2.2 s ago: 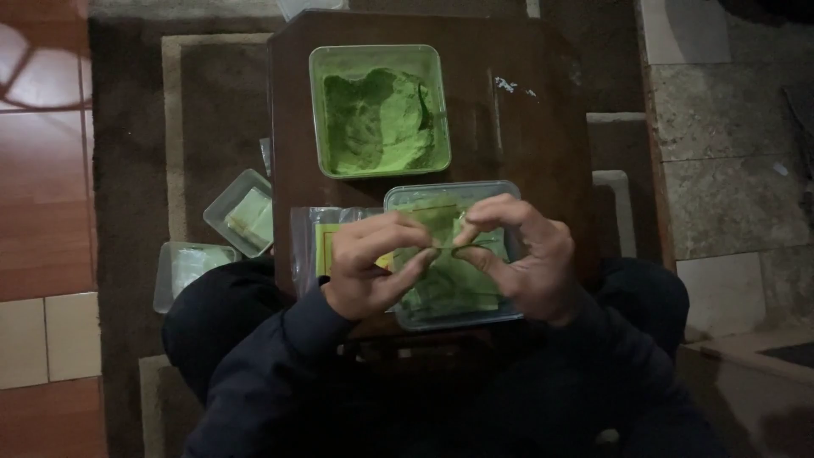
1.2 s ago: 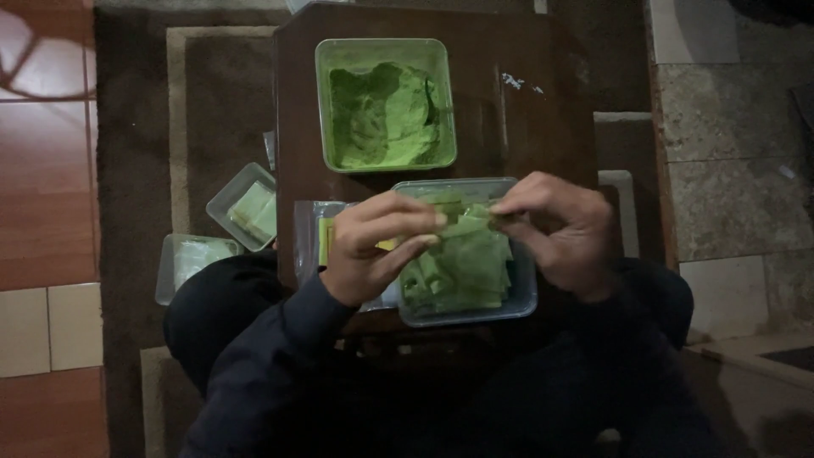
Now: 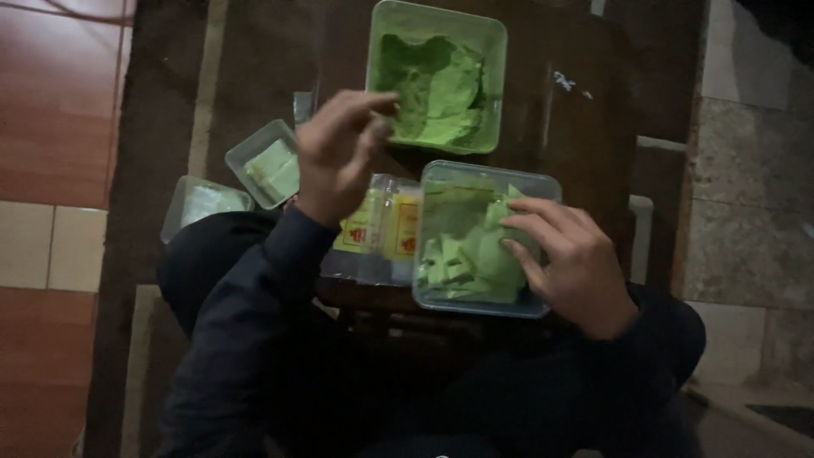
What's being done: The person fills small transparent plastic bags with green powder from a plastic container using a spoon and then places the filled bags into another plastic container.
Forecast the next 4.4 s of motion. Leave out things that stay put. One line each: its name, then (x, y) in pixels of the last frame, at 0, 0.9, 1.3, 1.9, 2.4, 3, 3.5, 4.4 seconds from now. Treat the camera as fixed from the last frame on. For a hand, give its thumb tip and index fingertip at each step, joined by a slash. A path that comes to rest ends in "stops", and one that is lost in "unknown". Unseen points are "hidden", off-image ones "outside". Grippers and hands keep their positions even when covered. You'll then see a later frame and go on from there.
small clear plastic bag: hidden hidden hidden hidden (202, 204) (209, 56) (488, 203) (506, 171)
left hand: (386, 120)/(395, 100) (157, 100)/(166, 90) (248, 204)/(246, 203) (218, 212)/(218, 204) (200, 215)/(198, 216) (199, 50)/(186, 41) (501, 226)/(486, 216) (471, 166)/(473, 154)
right hand: (506, 244)/(502, 223) (441, 312)/(443, 214) (445, 317)/(447, 218) (452, 317)/(452, 215) (446, 310)/(445, 210) (459, 303)/(455, 211) (530, 288)/(532, 215) (555, 175)/(547, 183)

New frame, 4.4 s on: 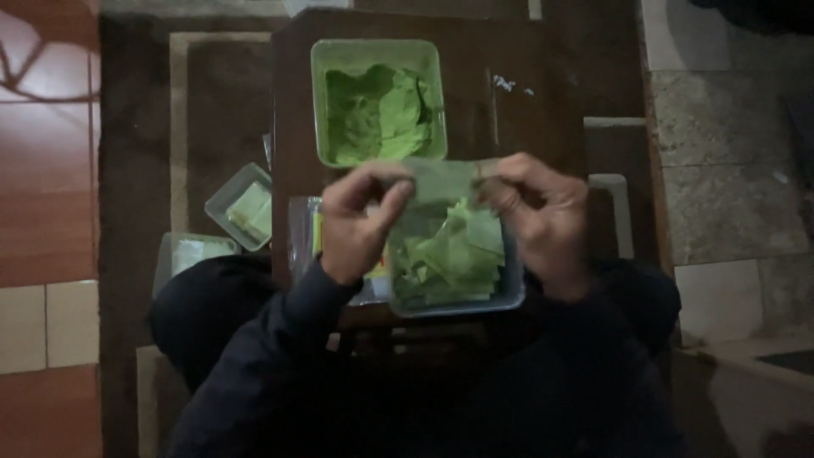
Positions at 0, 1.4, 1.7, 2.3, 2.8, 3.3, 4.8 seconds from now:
small clear plastic bag: (441, 181) (436, 190) (444, 208) (436, 222) (432, 229) (436, 224) (358, 116)
left hand: (412, 181)/(412, 171) (449, 233)/(428, 186) (465, 222)/(450, 173) (464, 248)/(455, 186) (461, 258)/(454, 185) (461, 243)/(458, 188) (385, 130)/(347, 81)
right hand: (482, 177)/(477, 185) (451, 196)/(465, 193) (456, 209)/(463, 189) (444, 221)/(446, 193) (453, 207)/(460, 200) (455, 209)/(464, 194) (473, 134)/(476, 131)

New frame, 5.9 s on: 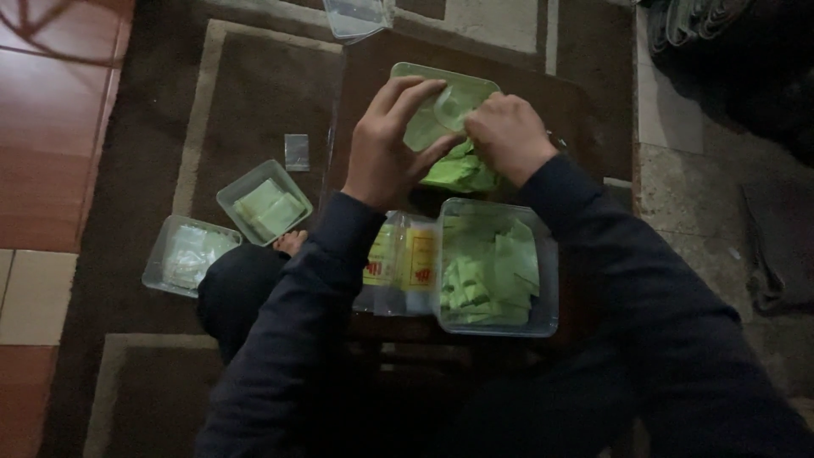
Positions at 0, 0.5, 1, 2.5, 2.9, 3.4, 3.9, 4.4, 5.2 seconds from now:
small clear plastic bag: (436, 114) (432, 109) (430, 108) (453, 138) (447, 126) (417, 78) (421, 80) (427, 89) (448, 130)
small teal plastic spoon: hidden (464, 138) hidden (485, 131) (491, 106) (446, 157) (452, 140) (459, 124) (487, 122)
left hand: (463, 133)/(443, 84) (458, 127)/(436, 76) (458, 124)/(436, 71) (478, 160)/(471, 110) (474, 145)/(460, 95) (439, 94)/(413, 50) (446, 96)/(418, 52) (452, 106)/(426, 60) (472, 149)/(460, 96)
right hand: (484, 129)/(486, 136) (465, 137)/(472, 145) (458, 140)/(465, 150) (507, 128)/(505, 127) (520, 104)/(510, 104) (461, 162)/(448, 161) (441, 131)/(445, 133) (464, 124)/(462, 123) (521, 127)/(523, 132)

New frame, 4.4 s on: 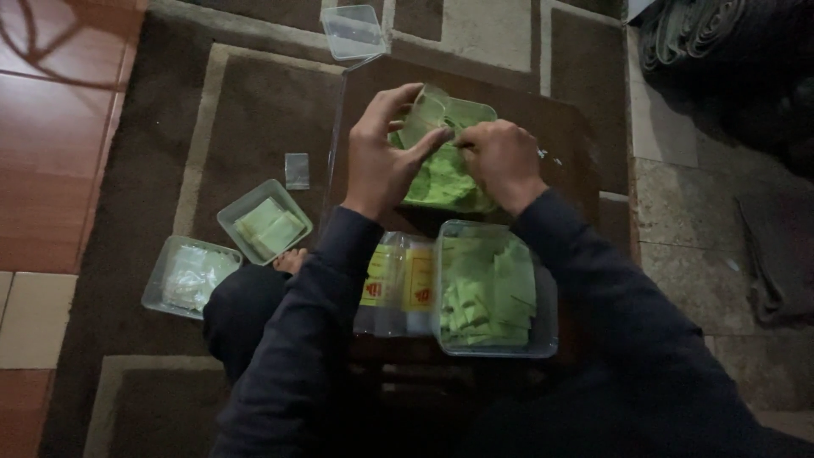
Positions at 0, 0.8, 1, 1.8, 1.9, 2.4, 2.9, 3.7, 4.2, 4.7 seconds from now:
small clear plastic bag: (424, 116) (443, 153) (446, 154) (430, 120) (435, 132) (487, 236) (508, 263) (511, 261) (547, 282) (508, 278)
small teal plastic spoon: (455, 145) (482, 145) (478, 149) (461, 171) (458, 194) stops
left hand: (447, 132)/(422, 89) (468, 172)/(455, 122) (467, 179)/(462, 127) (440, 124)/(429, 93) (435, 122)/(434, 97) (510, 285)/(523, 199) (517, 270)/(516, 268) (529, 271)/(522, 272) (513, 263)/(525, 254) (530, 301)/(536, 247)
right hand: (460, 146)/(458, 146) (515, 151)/(517, 155) (508, 149)/(511, 154) (467, 181)/(463, 166) (459, 177)/(457, 155) (508, 252)/(515, 227) (519, 280)/(528, 250) (515, 277)/(522, 258) (569, 288)/(560, 258) (525, 267)/(521, 263)

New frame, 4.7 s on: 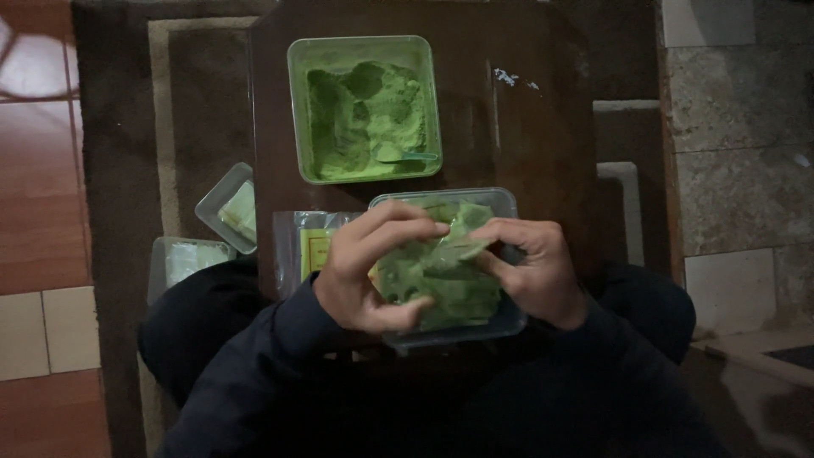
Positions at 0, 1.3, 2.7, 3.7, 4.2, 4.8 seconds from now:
small clear plastic bag: (458, 252) (465, 273) (477, 282) (461, 269) stops
left hand: (442, 300)/(447, 231) (450, 265)/(454, 264) (439, 272)/(448, 272) (407, 242)/(407, 197) (402, 229)/(400, 190) (298, 180)/(296, 155)
right hand: (461, 244)/(455, 240) (457, 273)/(463, 260) (514, 300)/(496, 251) (476, 354)/(465, 268) (478, 260)/(479, 240) (495, 236)/(470, 238)

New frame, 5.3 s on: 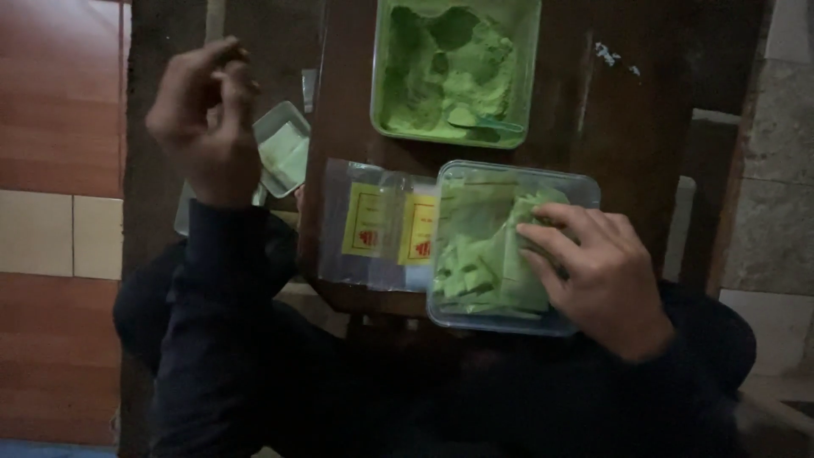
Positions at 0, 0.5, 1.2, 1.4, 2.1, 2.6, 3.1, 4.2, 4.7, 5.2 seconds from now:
small clear plastic bag: hidden hidden (282, 152) (285, 150) (487, 30) (553, 230) (568, 186) (574, 216) (553, 226) (553, 226)
left hand: (230, 66)/(233, 48) (277, 173)/(282, 173) (288, 174)/(285, 163) (288, 162)/(269, 152) (461, 106)/(468, 78) (515, 246)/(531, 234) (518, 235)/(523, 193) (566, 265)/(584, 209) (537, 214)/(543, 178) (565, 273)/(597, 194)
right hand: (528, 255)/(525, 229) (520, 241)/(519, 231) (522, 240)/(521, 220) (527, 237)/(525, 218) (551, 237)/(562, 210) (582, 220)/(579, 215) (578, 231)/(587, 234) (589, 236)/(585, 236) (592, 238)/(598, 220) (588, 238)/(596, 228)

